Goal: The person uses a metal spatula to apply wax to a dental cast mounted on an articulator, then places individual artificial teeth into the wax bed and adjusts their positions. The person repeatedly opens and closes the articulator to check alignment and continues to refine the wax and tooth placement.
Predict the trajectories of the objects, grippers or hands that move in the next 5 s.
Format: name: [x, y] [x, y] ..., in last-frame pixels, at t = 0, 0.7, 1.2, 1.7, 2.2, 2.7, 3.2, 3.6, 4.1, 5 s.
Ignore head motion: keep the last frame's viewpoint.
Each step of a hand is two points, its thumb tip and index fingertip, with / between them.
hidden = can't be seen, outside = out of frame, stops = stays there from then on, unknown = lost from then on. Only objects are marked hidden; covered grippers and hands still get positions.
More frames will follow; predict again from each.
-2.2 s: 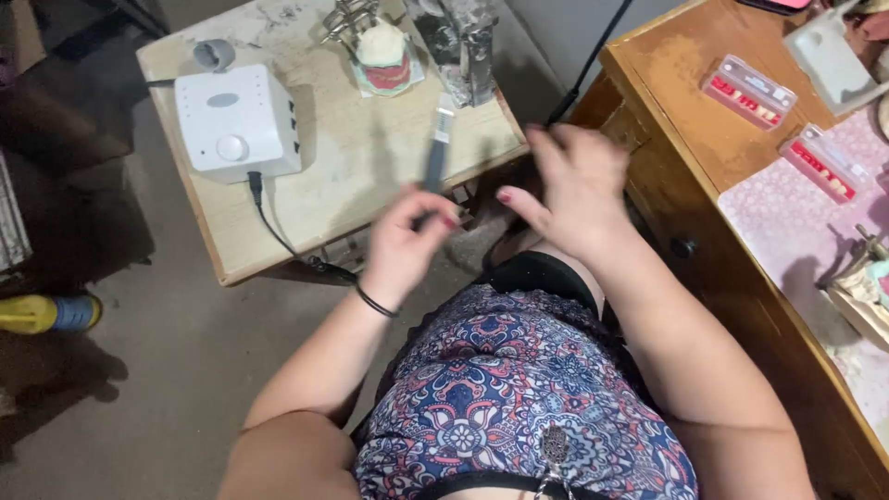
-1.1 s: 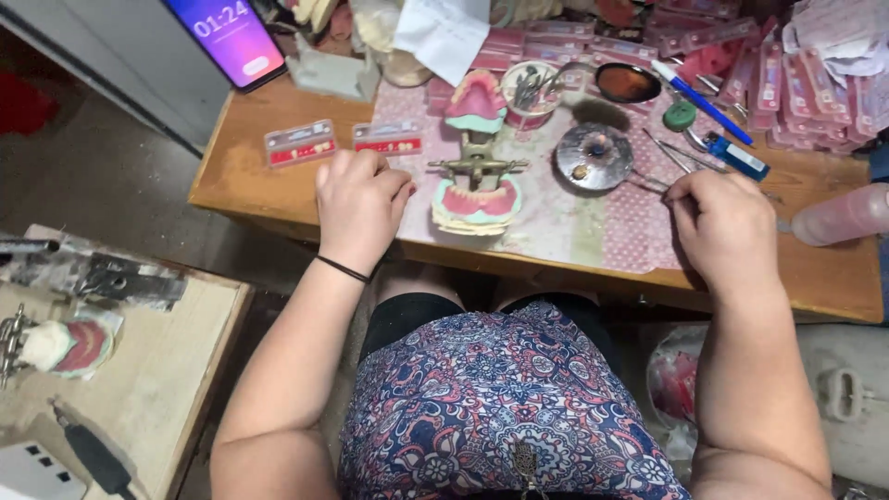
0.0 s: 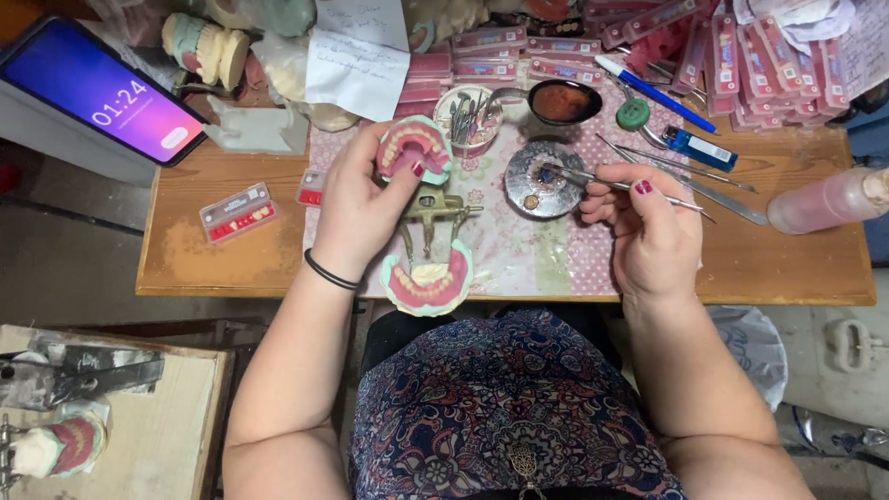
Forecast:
articulator with pink wax dentures on green casts: [428, 215] [429, 249] [446, 267] stops
metal wax spatula: [628, 189] [631, 186] [642, 134] [591, 212] [566, 247] [639, 144] [635, 169] [567, 242] [576, 243] [572, 235]
left hand: [419, 165]/[407, 129] [430, 178]/[422, 155] [480, 222]/[489, 201] [476, 222]/[486, 210] stops
right hand: [636, 183]/[605, 172] [650, 175]/[633, 172] [666, 119]/[650, 119] [620, 210]/[607, 208] [599, 261]/[581, 254] [670, 140]/[661, 133] [658, 162]/[644, 160] [588, 258]/[580, 244] [606, 254]/[592, 247] [601, 246]/[588, 238]

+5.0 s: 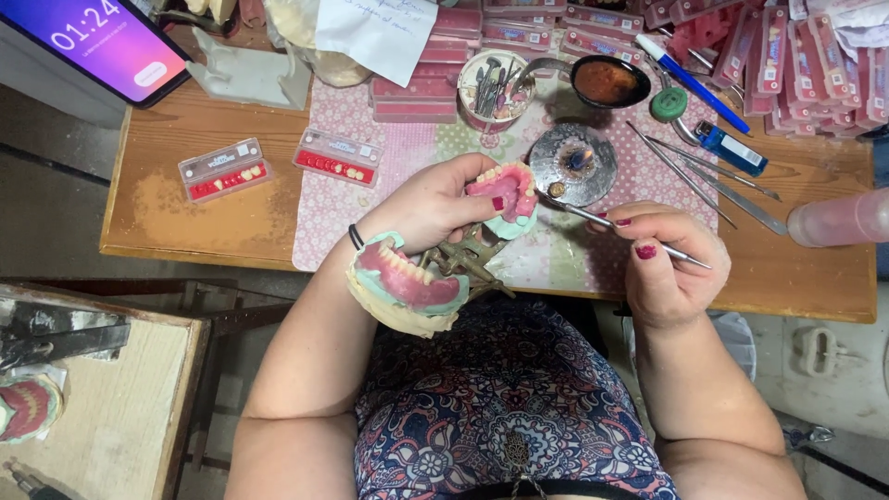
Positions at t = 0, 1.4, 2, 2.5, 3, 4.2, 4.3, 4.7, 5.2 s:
articulator with pink wax dentures on green casts: [451, 253] [449, 253] [452, 249] [403, 242] [281, 248] [299, 245] [292, 244] [235, 246] [288, 226]
metal wax spatula: [622, 229] [708, 192] [741, 148] [650, 195] [664, 208] stops
left hand: [502, 203]/[507, 192] [501, 204]/[510, 191] [498, 200]/[507, 181] [410, 169]/[399, 131] [242, 191]/[210, 166] [274, 194]/[247, 169] [262, 197]/[235, 173] [183, 199]/[145, 172] [234, 182]/[200, 147]
right hand: [641, 242]/[624, 232] [710, 202]/[697, 183] [746, 194]/[739, 140] [670, 208]/[657, 196] [420, 329]/[415, 273] [839, 294]/[849, 309] [758, 270]/[789, 245] [383, 222]/[370, 221] [386, 186]/[392, 193]

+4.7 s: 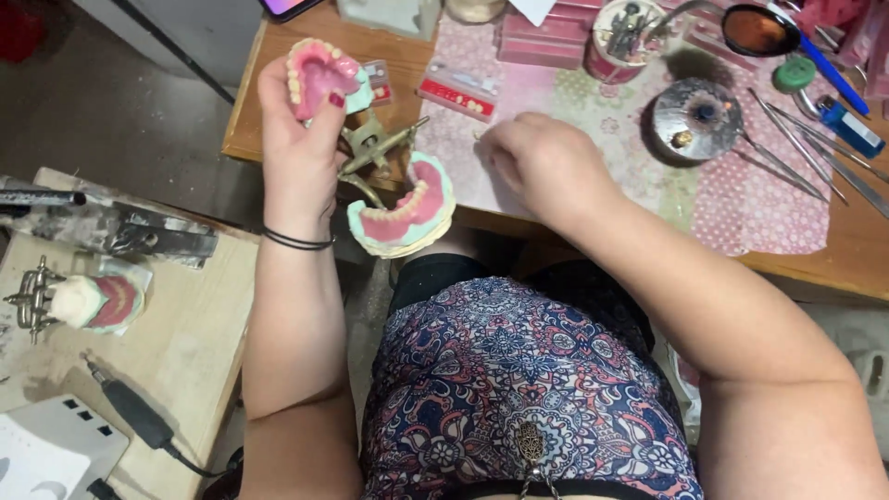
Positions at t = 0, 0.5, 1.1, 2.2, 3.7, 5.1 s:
articulator with pink wax dentures on green casts: [369, 153] [418, 142] [577, 123] [582, 137] [576, 141] [574, 142]
left hand: [339, 97]/[310, 67] [382, 90]/[357, 53] [540, 74]/[507, 33] [553, 87]/[516, 46] [553, 87]/[524, 46] [556, 85]/[529, 46]
right hand: [498, 155]/[485, 154] [511, 118]/[509, 131] [633, 60]/[644, 35] [587, 55]/[591, 33] [609, 50]/[587, 46] [609, 54]/[592, 47]

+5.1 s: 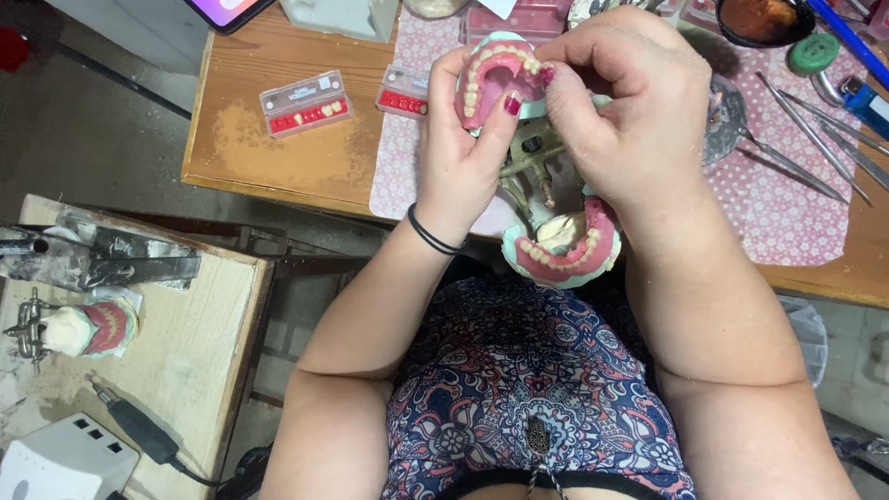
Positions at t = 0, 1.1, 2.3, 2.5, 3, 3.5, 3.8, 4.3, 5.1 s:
articulator with pink wax dentures on green casts: [536, 162] [536, 164] [549, 199] [562, 212] [567, 219] [558, 213] [553, 201] [548, 195] [544, 213]
left hand: [510, 101]/[479, 54] [514, 101]/[483, 58] [540, 162]/[544, 110] [557, 171]/[563, 137] [549, 177]/[569, 142] [560, 181]/[583, 135] [546, 173]/[566, 128] [550, 166]/[555, 123] [557, 194]/[552, 134]
right hand: [562, 69]/[542, 60] [561, 71]/[544, 65] [554, 298]/[624, 116] [558, 303]/[617, 135] [553, 284]/[611, 159] [552, 267]/[602, 154] [554, 261]/[612, 148] [551, 244]/[613, 212] [583, 209]/[592, 207]

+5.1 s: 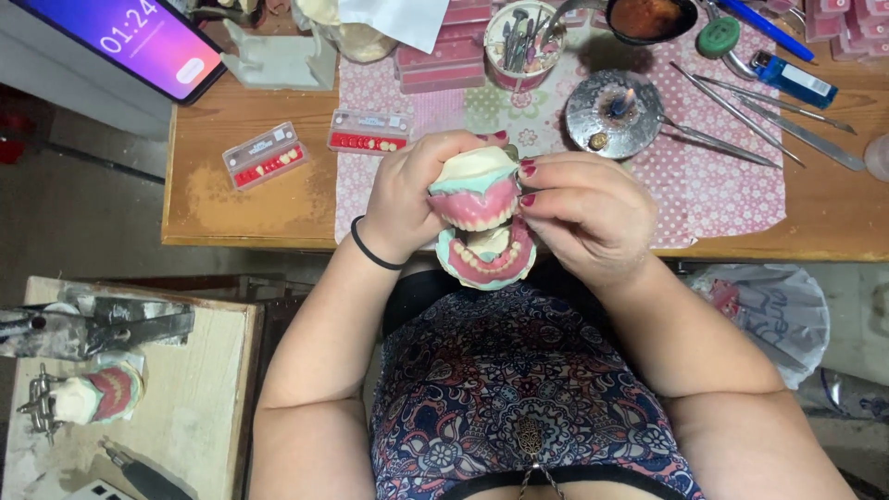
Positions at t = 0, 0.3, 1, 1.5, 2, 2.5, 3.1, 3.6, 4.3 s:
left hand: [494, 198]/[479, 145] [496, 200]/[481, 147] [499, 203]/[481, 145] [499, 203]/[483, 145] [499, 203]/[482, 146] [498, 203]/[481, 147] [499, 202]/[482, 146] [500, 202]/[483, 147] [486, 181]/[474, 135]
right hand: [512, 208]/[521, 206] [507, 210]/[515, 208] [508, 207]/[514, 205] [509, 203]/[519, 204] [508, 206]/[516, 206] [509, 202]/[520, 202] [507, 204]/[518, 205] [509, 202]/[519, 205] [493, 277]/[540, 134]

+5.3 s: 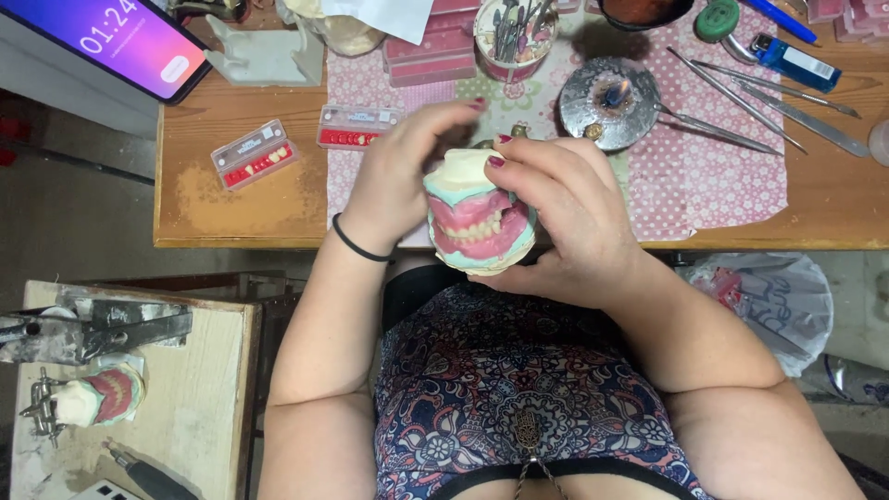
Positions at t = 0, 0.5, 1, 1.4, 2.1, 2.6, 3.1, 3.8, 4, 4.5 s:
articulator with pink wax dentures on green casts: [478, 215] [492, 188] [503, 190] [500, 175] [486, 136] [486, 138] [485, 130] [485, 119] [478, 106] [478, 104]
metal wax spatula: [720, 132] [720, 132] [720, 132] [720, 132] [720, 132] [720, 132] [720, 132] [718, 85] [814, 13] [770, 18]
left hand: [481, 168]/[476, 117] [491, 258]/[477, 129] [454, 213]/[493, 131] [502, 152]/[508, 95] [507, 99]/[503, 45] [492, 106]/[498, 37] [513, 107]/[508, 53] [490, 81]/[502, 57] [478, 66]/[491, 60] [469, 63]/[482, 39]
right hand: [463, 267]/[497, 168] [484, 261]/[517, 139] [521, 249]/[550, 191] [541, 242]/[558, 199] [507, 212]/[501, 195] [503, 208]/[510, 198] [630, 173]/[627, 161] [694, 110]/[768, 37] [829, 2]/outside outside/[768, 5]

